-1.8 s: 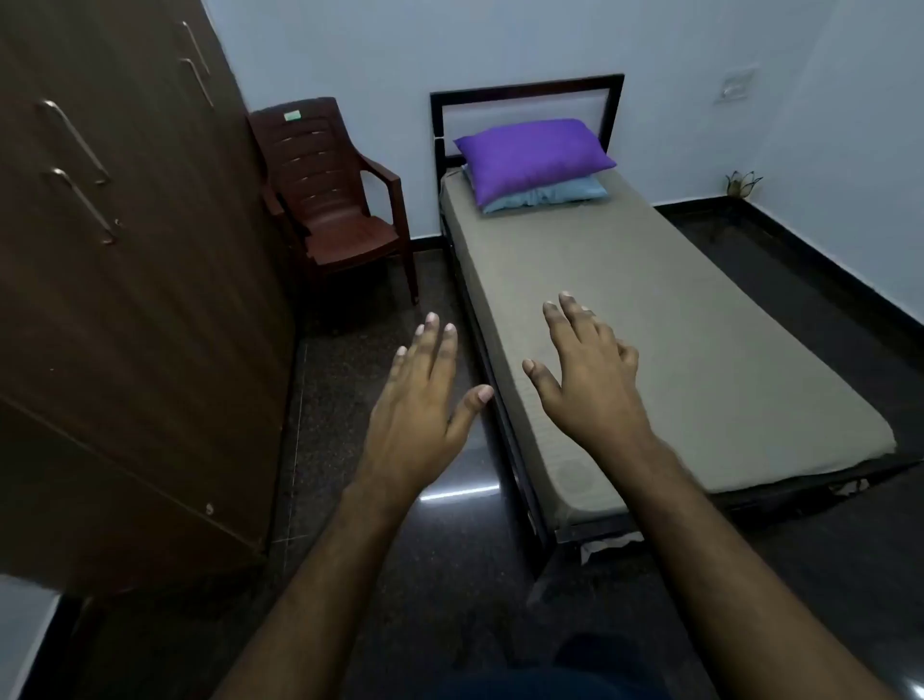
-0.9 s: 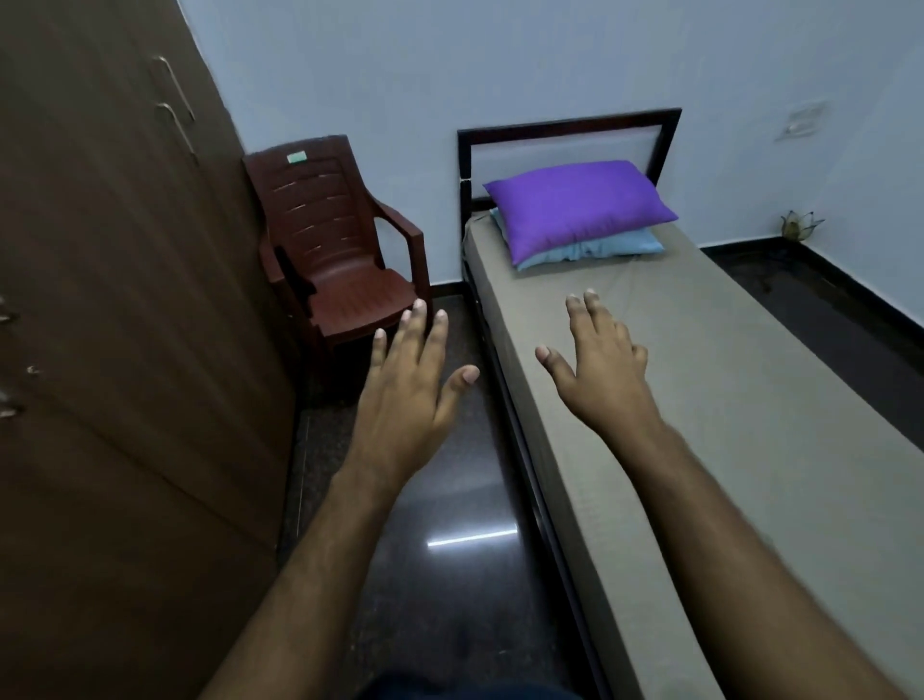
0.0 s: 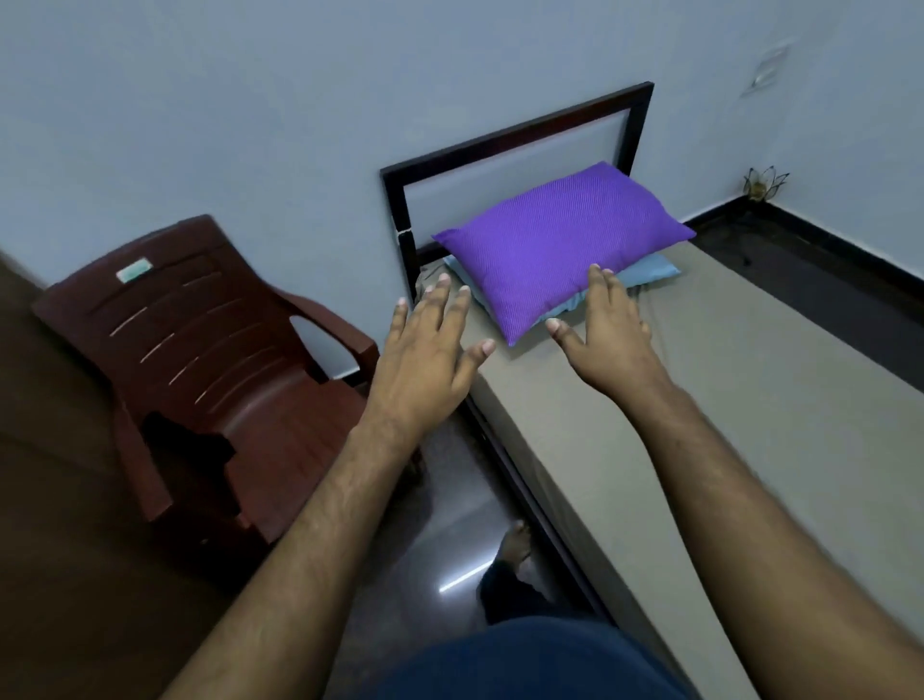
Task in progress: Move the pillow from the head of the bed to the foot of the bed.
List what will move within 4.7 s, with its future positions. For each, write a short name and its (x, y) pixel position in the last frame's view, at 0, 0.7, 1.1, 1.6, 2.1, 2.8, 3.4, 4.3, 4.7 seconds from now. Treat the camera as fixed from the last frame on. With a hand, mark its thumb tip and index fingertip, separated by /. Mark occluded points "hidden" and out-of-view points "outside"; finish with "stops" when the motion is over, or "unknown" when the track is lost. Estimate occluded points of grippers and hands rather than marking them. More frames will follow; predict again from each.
purple dotted pillow: (560, 241) (560, 241) (560, 241) (557, 233) (558, 241) (570, 240) (638, 318) outside outside
light blue pillow: (635, 274) (635, 274) (635, 274) (635, 274) (642, 246) (680, 279) (727, 320) outside outside
left hand: (488, 336)/(460, 287) (500, 212)/(487, 190) (532, 221)/(526, 204) (523, 244)/(516, 229) (525, 264)/(521, 243) (541, 258)/(544, 235) (580, 398)/(621, 331) outside outside
right hand: (553, 316)/(599, 263) (530, 219)/(564, 209) (554, 243)/(558, 255) (531, 258)/(536, 272) (534, 267)/(537, 289) (571, 275)/(577, 283) (672, 350)/(681, 360) outside outside

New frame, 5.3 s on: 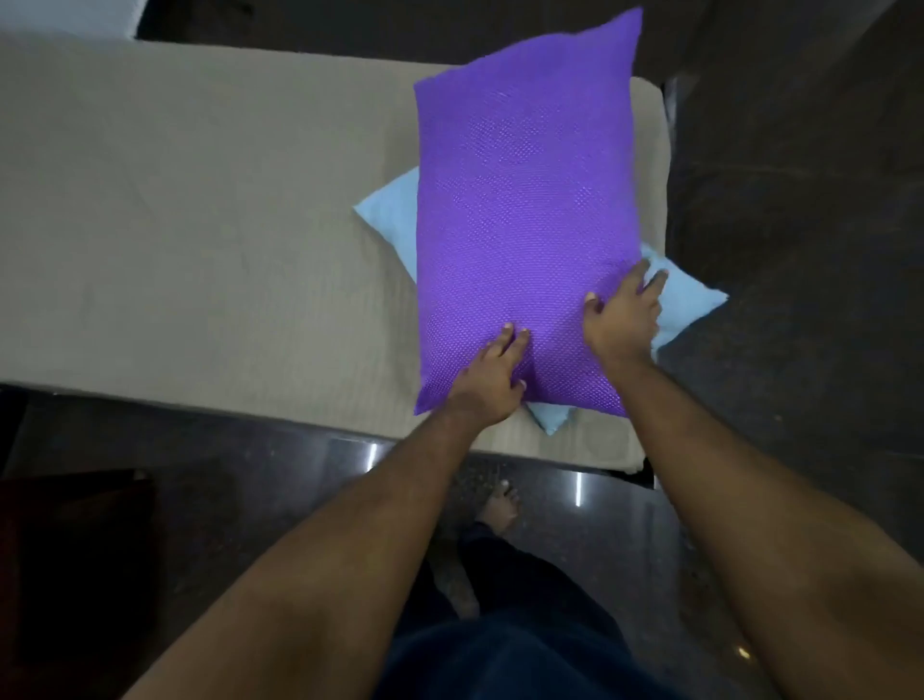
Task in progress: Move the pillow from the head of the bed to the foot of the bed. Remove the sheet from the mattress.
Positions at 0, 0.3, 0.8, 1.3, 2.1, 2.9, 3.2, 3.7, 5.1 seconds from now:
purple dotted pillow: (527, 224) (547, 218) (524, 238) (483, 258) (499, 267) (512, 227) (499, 236) (448, 255) hidden
light blue pillow: (397, 219) (413, 221) (413, 221) (413, 221) (661, 299) (638, 310) (638, 317) (638, 317) hidden
left hand: (523, 385)/(522, 328) (520, 349)/(513, 307) (462, 345)/(449, 347) (493, 382)/(473, 397) (495, 363)/(476, 322) (503, 313)/(472, 264) (478, 312)/(451, 270) (175, 323)/(152, 312) outside
right hand: (593, 293)/(643, 262) (558, 319)/(586, 274) (506, 320)/(548, 277) (526, 327)/(562, 286) (538, 369)/(539, 375) (511, 340)/(522, 346) (506, 372)/(535, 373) (238, 322)/(256, 288) outside

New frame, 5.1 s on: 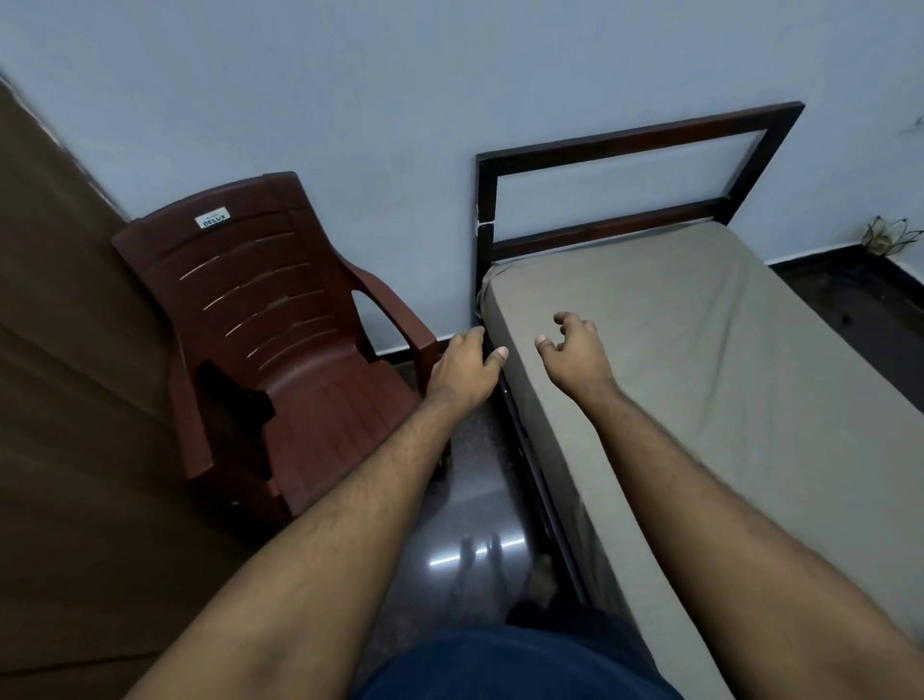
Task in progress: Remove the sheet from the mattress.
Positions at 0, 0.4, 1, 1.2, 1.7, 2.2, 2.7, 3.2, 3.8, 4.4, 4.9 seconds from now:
beige bed sheet: (736, 397) (736, 397) (736, 397) (736, 397) (736, 397) (736, 397) (591, 298) (602, 299) (636, 328) (652, 380) (687, 450)
left hand: (502, 347)/(480, 330) (505, 270)/(488, 265) (518, 242)/(502, 240) (520, 250)/(507, 250) (513, 282)/(503, 291) (492, 309)/(495, 303) (502, 297)/(498, 299) (519, 303)/(517, 308) (557, 335)/(553, 330) (590, 392)/(586, 395) (645, 486)/(659, 478)
right hand: (541, 337)/(558, 319) (536, 265)/(549, 256) (545, 242)/(554, 240) (544, 248)/(553, 247) (513, 287)/(517, 280) (513, 312)/(515, 312) (518, 303)/(515, 309) (545, 304)/(540, 295) (560, 364)/(568, 374) (635, 394)/(633, 399) (635, 536)/(654, 547)

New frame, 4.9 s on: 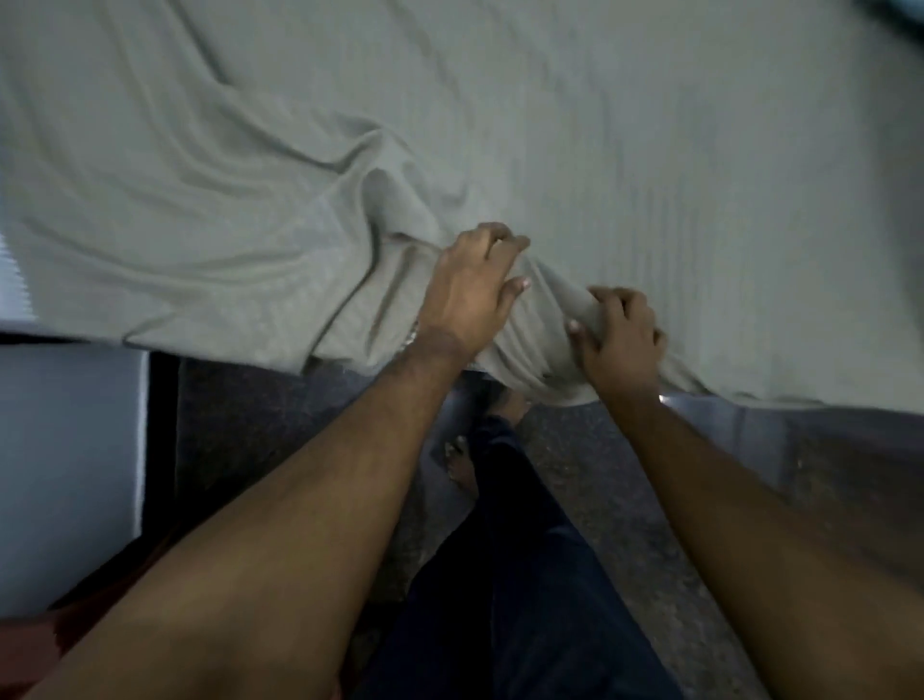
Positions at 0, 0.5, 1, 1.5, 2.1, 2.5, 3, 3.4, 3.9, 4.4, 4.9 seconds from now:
beige bed sheet: (491, 159) (707, 164) (783, 183) (908, 164) (801, 178) (847, 239) outside outside (475, 113) (475, 113) (382, 190)
left hand: (520, 280)/(516, 244) (778, 369)/(786, 317) (827, 341)/(817, 336) outside/(921, 277) (855, 338)/(847, 324) outside outside outside (905, 368)/(915, 332) (462, 327)/(440, 292) (321, 358)/(305, 339)
right hand: (572, 325)/(592, 299) (811, 351)/(860, 336) (922, 373)/(918, 378) outside (914, 390)/(918, 376) outside outside outside outside (490, 344)/(495, 308) (383, 323)/(391, 282)

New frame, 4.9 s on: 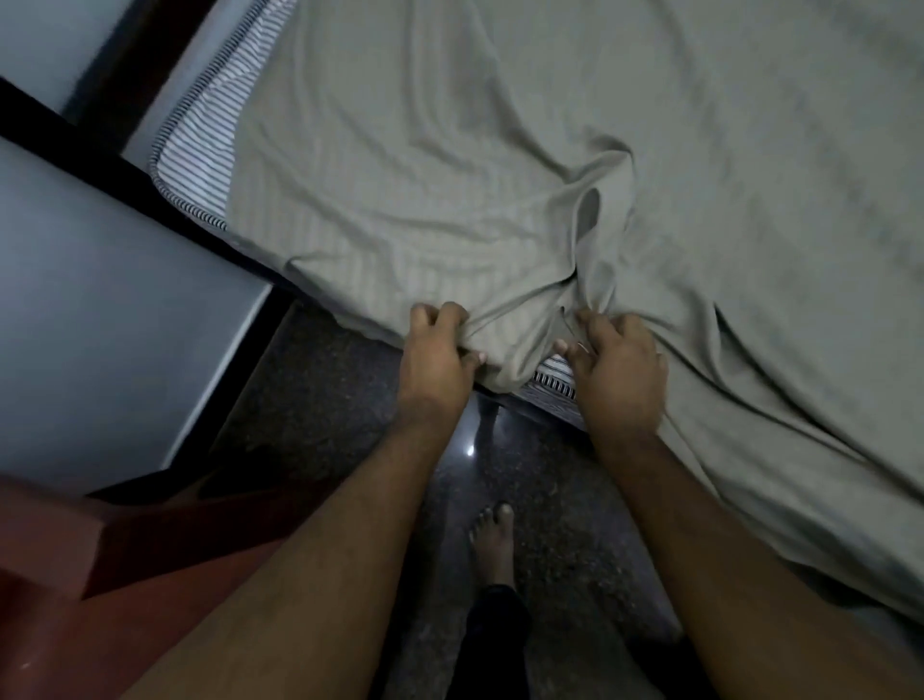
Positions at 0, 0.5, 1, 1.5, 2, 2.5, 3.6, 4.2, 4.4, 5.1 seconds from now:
beige bed sheet: (635, 202) (641, 215) (728, 134) (580, 160) stops
left hand: (477, 357)/(469, 329) (270, 260)/(269, 262) (485, 259)/(473, 245) unknown
right hand: (558, 346)/(582, 305) (379, 394)/(382, 399) (592, 236)/(577, 230) unknown

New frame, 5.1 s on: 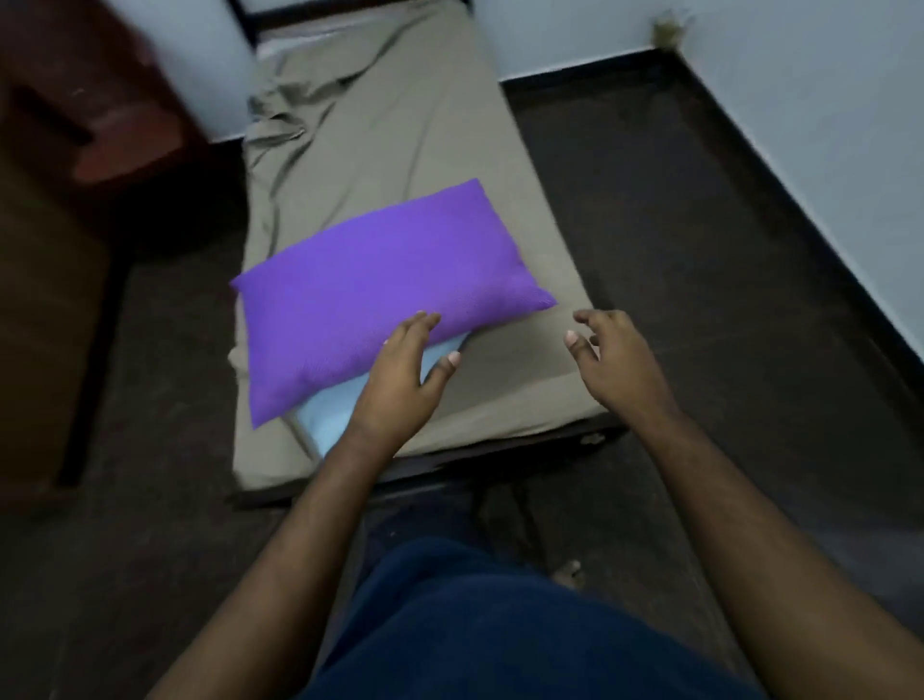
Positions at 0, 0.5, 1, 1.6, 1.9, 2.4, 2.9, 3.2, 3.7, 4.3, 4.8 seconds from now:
beige bed sheet: (404, 144) (404, 144) (404, 144) (527, 364) (525, 368) (537, 337) (509, 346) (479, 370) (246, 416) (250, 418) (198, 401)
left hand: (455, 355)/(435, 321) (416, 409)/(393, 392) (507, 372)/(494, 364) (539, 395)/(534, 401) (559, 399)/(559, 419) (522, 358)/(523, 356) (437, 393)/(444, 391) (336, 457)/(344, 454) (258, 510)/(262, 506) (222, 501)/(225, 497) (210, 453)/(227, 454)
right hand: (571, 339)/(578, 320) (506, 365)/(511, 351) (561, 372)/(567, 366) (592, 393)/(595, 407) (595, 397)/(594, 409) (608, 333)/(613, 335) (489, 384)/(487, 397) (390, 446)/(389, 455) (281, 482)/(286, 481) (286, 467)/(288, 466) (197, 463)/(209, 469)

